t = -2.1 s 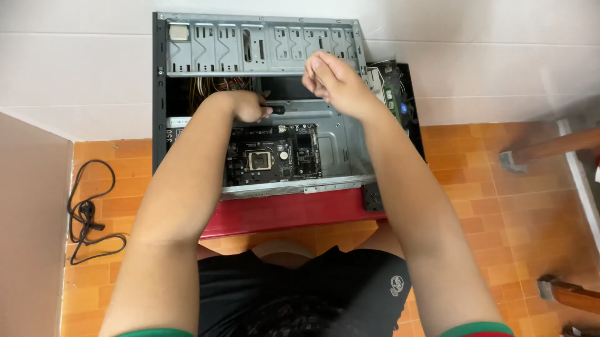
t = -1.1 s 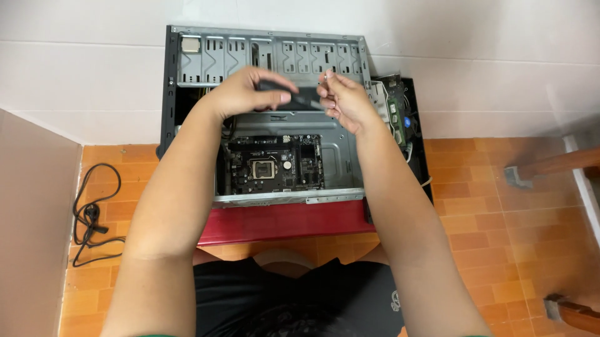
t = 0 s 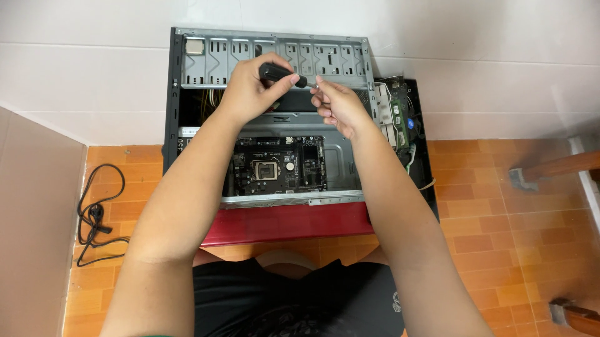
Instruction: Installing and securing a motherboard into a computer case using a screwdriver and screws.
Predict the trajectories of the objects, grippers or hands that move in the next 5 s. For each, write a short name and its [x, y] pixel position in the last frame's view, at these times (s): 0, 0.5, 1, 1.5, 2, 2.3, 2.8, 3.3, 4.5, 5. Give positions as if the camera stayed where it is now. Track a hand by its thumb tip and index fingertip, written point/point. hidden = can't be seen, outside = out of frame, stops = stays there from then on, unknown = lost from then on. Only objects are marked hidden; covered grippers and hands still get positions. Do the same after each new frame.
black-handled screwdriver: [290, 78] [290, 80] [290, 84] [296, 112] [301, 127] [307, 138] [304, 145] [302, 161] [298, 146] [312, 142]
left hand: [296, 78]/[292, 75] [298, 83]/[291, 80] [297, 86]/[293, 83] [305, 112]/[303, 107] [310, 140]/[311, 133] [315, 148]/[316, 145] [308, 154]/[306, 152] [304, 168]/[303, 162] [313, 142]/[297, 146] [301, 168]/[288, 165]
right hand: [315, 76]/[311, 91] [315, 79]/[312, 96] [314, 86]/[310, 105] [311, 143]/[306, 142] [309, 162]/[309, 162] [305, 169]/[311, 170] [314, 185]/[311, 181] [315, 194]/[308, 189] [289, 115]/[292, 133] [310, 123]/[312, 131]

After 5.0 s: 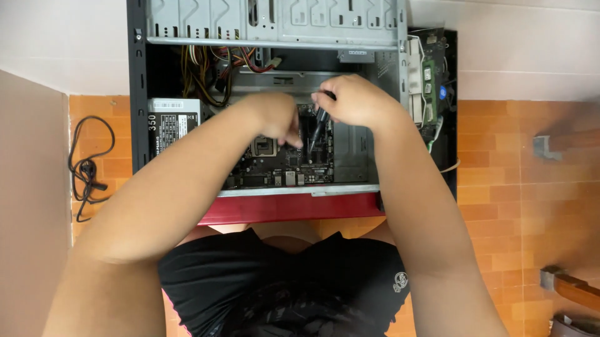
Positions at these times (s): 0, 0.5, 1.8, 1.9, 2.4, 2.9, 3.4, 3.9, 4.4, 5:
black-handled screwdriver: [320, 120] [323, 122] [326, 105] [327, 100] [312, 82] [316, 78] [315, 87] stops
left hand: [305, 145]/[290, 141] [297, 157]/[296, 162] [295, 156]/[301, 164] [298, 153]/[301, 153] [274, 96]/[280, 98] [280, 80]/[279, 83] [278, 73]/[274, 75] [281, 71]/[275, 70] [283, 70]/[276, 70] [280, 70]/[275, 89]
right hand: [318, 97]/[320, 104] [321, 99]/[330, 110] [322, 81]/[331, 87] [323, 76]/[333, 76] [326, 74]/[315, 73] [334, 82]/[318, 71] [334, 98]/[324, 87] stops

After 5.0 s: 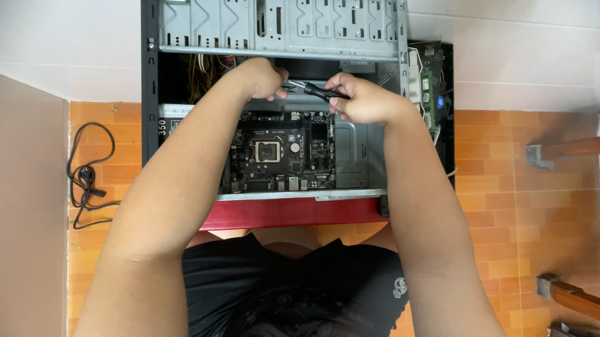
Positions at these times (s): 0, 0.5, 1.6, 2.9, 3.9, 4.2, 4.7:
black-handled screwdriver: [318, 91] [319, 89] [324, 96] [330, 136] [324, 161] stops
small silver screw: [285, 81] [286, 83] [294, 104] hidden hidden hidden hidden
left hand: [285, 76]/[279, 95] [290, 80]/[279, 74] [284, 109]/[300, 114] [314, 164]/[313, 152] [312, 176]/[313, 170] stops
right hand: [334, 100]/[326, 92] [336, 97]/[327, 87] [337, 98]/[326, 92] [316, 144]/[315, 141] [315, 175]/[308, 167] stops

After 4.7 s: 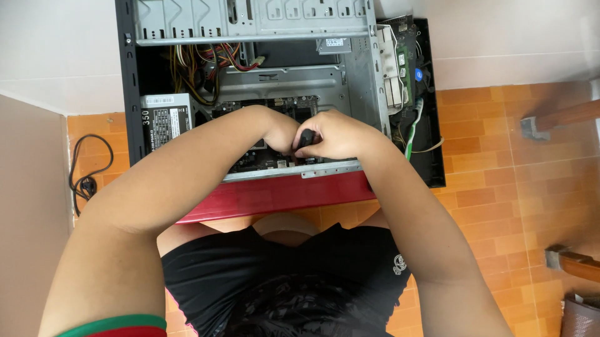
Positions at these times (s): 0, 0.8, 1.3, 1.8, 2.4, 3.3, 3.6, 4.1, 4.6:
left hand: [300, 155]/[302, 153] [297, 153]/[300, 154] [295, 151]/[299, 153] [309, 153]/[316, 139] [306, 155]/[319, 148] [304, 163]/[310, 139] [305, 159]/[319, 147] [303, 159]/[317, 146] [303, 163]/[313, 143]
right hand: [297, 155]/[293, 149] [298, 158]/[292, 150] [296, 161]/[291, 152] [295, 161]/[291, 146] [299, 168]/[295, 154] [306, 162]/[307, 160] [306, 161]/[310, 161] [306, 159]/[312, 161] [303, 158]/[308, 158]

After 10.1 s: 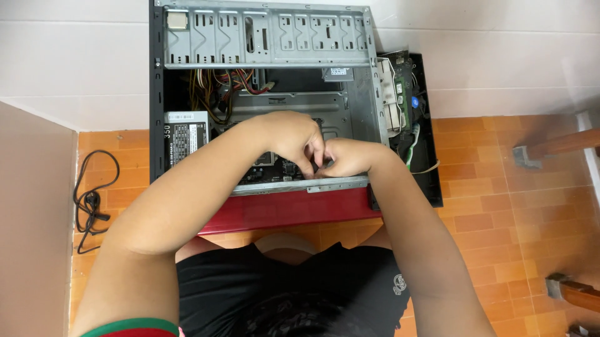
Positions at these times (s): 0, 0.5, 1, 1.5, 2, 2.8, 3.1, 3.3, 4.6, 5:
black-handled screwdriver: [316, 165] [313, 163] [314, 163] [312, 165] [310, 164] [308, 166] [309, 164] [310, 160] [305, 159] [304, 158]
left hand: [312, 178]/[322, 166] [308, 177]/[320, 167] [309, 179]/[308, 160] [308, 179]/[313, 165] [306, 178]/[315, 165] [284, 173]/[293, 152] [291, 182]/[302, 165] [299, 181]/[298, 168] [301, 185]/[300, 171] [301, 185]/[300, 171]
right hand: [309, 179]/[314, 180] [312, 177]/[318, 172] [309, 178]/[314, 175] [308, 180]/[308, 180] [310, 175]/[308, 175] [314, 174]/[299, 169] [312, 178]/[307, 164] [305, 175]/[310, 159] [306, 174]/[306, 160] [304, 170]/[301, 164]

